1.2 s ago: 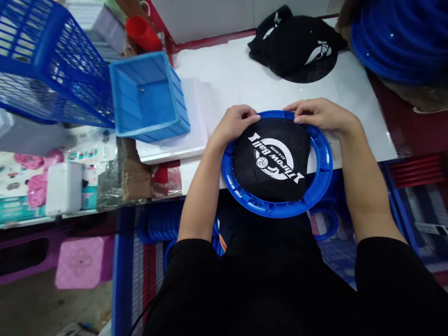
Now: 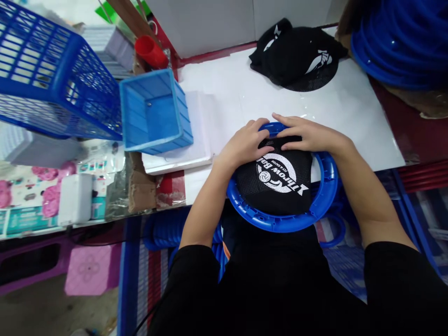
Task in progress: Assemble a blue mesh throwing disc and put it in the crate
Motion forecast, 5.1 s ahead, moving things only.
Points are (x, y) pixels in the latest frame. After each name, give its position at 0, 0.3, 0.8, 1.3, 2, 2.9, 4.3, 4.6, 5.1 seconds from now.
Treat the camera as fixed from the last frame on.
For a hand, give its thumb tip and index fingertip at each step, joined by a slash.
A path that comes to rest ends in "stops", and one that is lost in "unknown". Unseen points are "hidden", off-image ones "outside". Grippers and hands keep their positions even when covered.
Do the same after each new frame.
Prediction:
blue ring with black Throw Ball mesh: (281, 176) (280, 179) (278, 179) (279, 179) (280, 178) (280, 180) (285, 149) (289, 149) (280, 174)
left hand: (269, 147)/(270, 141) (262, 138)/(263, 138) (262, 132)/(261, 136) (262, 133)/(260, 136) (259, 134)/(260, 136) (266, 137)/(268, 137) (249, 121)/(250, 124) (247, 114)/(240, 129) (271, 153)/(264, 149)
right hand: (281, 148)/(271, 142) (279, 145)/(282, 143) (278, 134)/(282, 134) (277, 131)/(281, 136) (274, 132)/(277, 135) (273, 136)/(269, 137) (291, 127)/(292, 131) (288, 132)/(288, 124) (277, 158)/(279, 153)

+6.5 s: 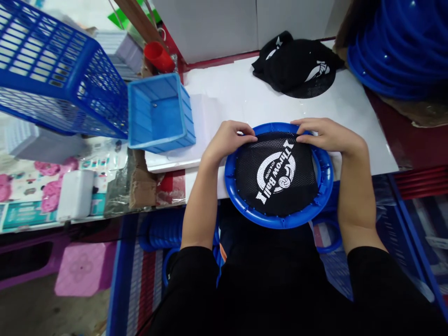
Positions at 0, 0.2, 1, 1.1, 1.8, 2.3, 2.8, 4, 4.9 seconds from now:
left hand: (255, 138)/(255, 140) (253, 138)/(253, 140) (248, 138)/(251, 135) (248, 138)/(252, 134) (248, 137)/(253, 135) (250, 139)/(254, 136) (261, 146)/(262, 140) (264, 153)/(260, 151) (255, 139)/(259, 135)
right hand: (294, 140)/(295, 143) (294, 139)/(294, 141) (293, 137)/(298, 140) (293, 137)/(299, 140) (292, 137)/(294, 136) (290, 137)/(288, 138) (289, 137)/(282, 134) (282, 142)/(280, 141) (280, 137)/(287, 139)

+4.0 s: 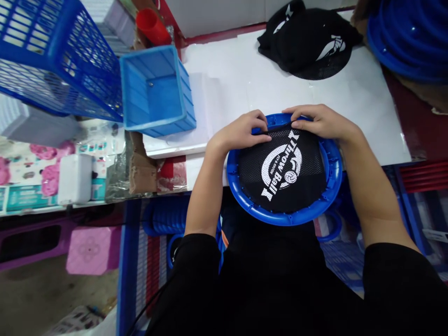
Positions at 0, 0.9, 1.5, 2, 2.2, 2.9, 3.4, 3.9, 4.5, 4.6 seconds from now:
left hand: (268, 140)/(265, 138) (260, 124)/(264, 120) (259, 124)/(265, 121) (270, 126)/(270, 124) (271, 125)/(270, 126) (270, 118)/(268, 120) (273, 119)/(270, 117) (270, 118)/(267, 119) stops
right hand: (290, 128)/(286, 127) (288, 123)/(294, 125) (288, 122)/(291, 126) (288, 120)/(287, 120) (283, 128)/(282, 126) (279, 122)/(282, 123) stops

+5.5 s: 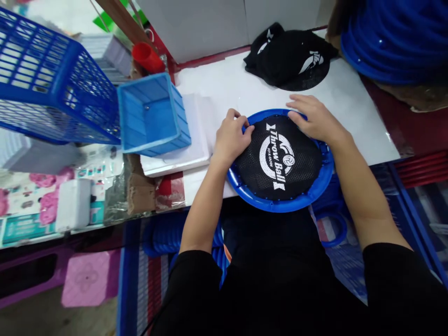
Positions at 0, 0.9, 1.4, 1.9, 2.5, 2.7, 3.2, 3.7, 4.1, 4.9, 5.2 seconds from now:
blue ring with black Throw Ball mesh: (280, 161) (285, 148) (280, 171) stops
left hand: (251, 128)/(250, 130) (270, 147)/(269, 131) (269, 150)/(263, 143) (256, 137)/(256, 138) (252, 130)/(255, 130) (253, 129)/(256, 126) (253, 129)/(252, 126) (249, 131)/(248, 123) (252, 130)/(248, 123) (257, 130)/(249, 125) (257, 128)/(252, 128)
right hand: (287, 116)/(278, 107) (289, 144)/(282, 112) (277, 141)/(275, 139) (280, 128)/(280, 131) (277, 122)/(282, 122) (277, 118)/(282, 120) (276, 141)/(271, 137) (276, 131)/(280, 130) (277, 127)/(280, 127) (276, 128)/(279, 130) (276, 129)/(276, 127)

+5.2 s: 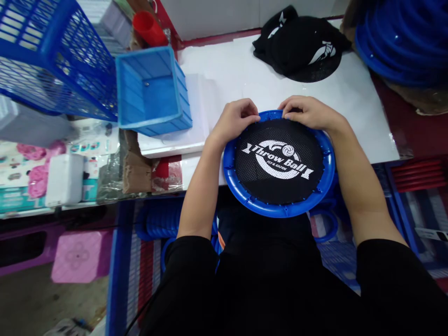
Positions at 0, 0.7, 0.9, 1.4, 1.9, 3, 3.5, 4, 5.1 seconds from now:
blue ring with black Throw Ball mesh: (279, 163) (277, 166) (276, 166) (277, 169) (279, 170) (278, 170) (273, 157) (270, 160) (273, 147)
left hand: (260, 118)/(255, 117) (271, 137)/(265, 133) (265, 131)/(266, 130) (264, 129)/(266, 125) (261, 122)/(264, 124) (258, 124)/(260, 127) (252, 118)/(260, 113) (255, 118)/(263, 117) (248, 106)/(257, 104)
right hand: (280, 120)/(280, 119) (279, 133)/(266, 132) (277, 132)/(271, 129) (272, 123)/(273, 124) (273, 122)/(275, 123) (278, 127)/(273, 124) (280, 113)/(280, 117) (278, 114)/(278, 118) (432, 20)/outside

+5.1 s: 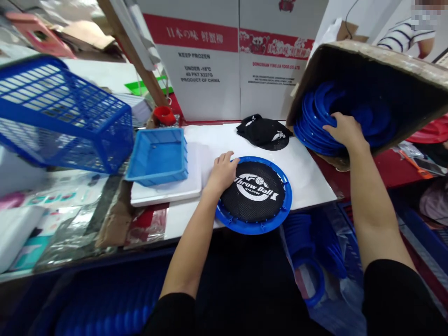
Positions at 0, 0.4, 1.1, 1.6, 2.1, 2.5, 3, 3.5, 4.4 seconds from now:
blue ring with black Throw Ball mesh: (253, 193) (250, 197) (254, 191) (251, 191) (249, 191) (242, 187) (239, 199) (237, 200) (242, 213)
smooth blue cover ring: hidden (357, 109) (351, 108) (300, 128) (266, 191) (255, 191) (250, 199) (257, 177) (236, 213)
left hand: (233, 164)/(239, 162) (229, 216)/(228, 212) (262, 240)/(252, 233) (262, 236)/(250, 220) (269, 236)/(248, 207) (261, 224)/(241, 195) (250, 234)/(217, 199) (243, 229)/(230, 203) (237, 254)/(216, 210)
right hand: (324, 129)/(329, 120) (326, 126)/(335, 117) (330, 131)/(347, 130) (360, 157)/(337, 168) (295, 184)/(316, 204) (296, 229)/(288, 209) (303, 226)/(288, 207) (305, 214)/(301, 188) (296, 242)/(281, 216)

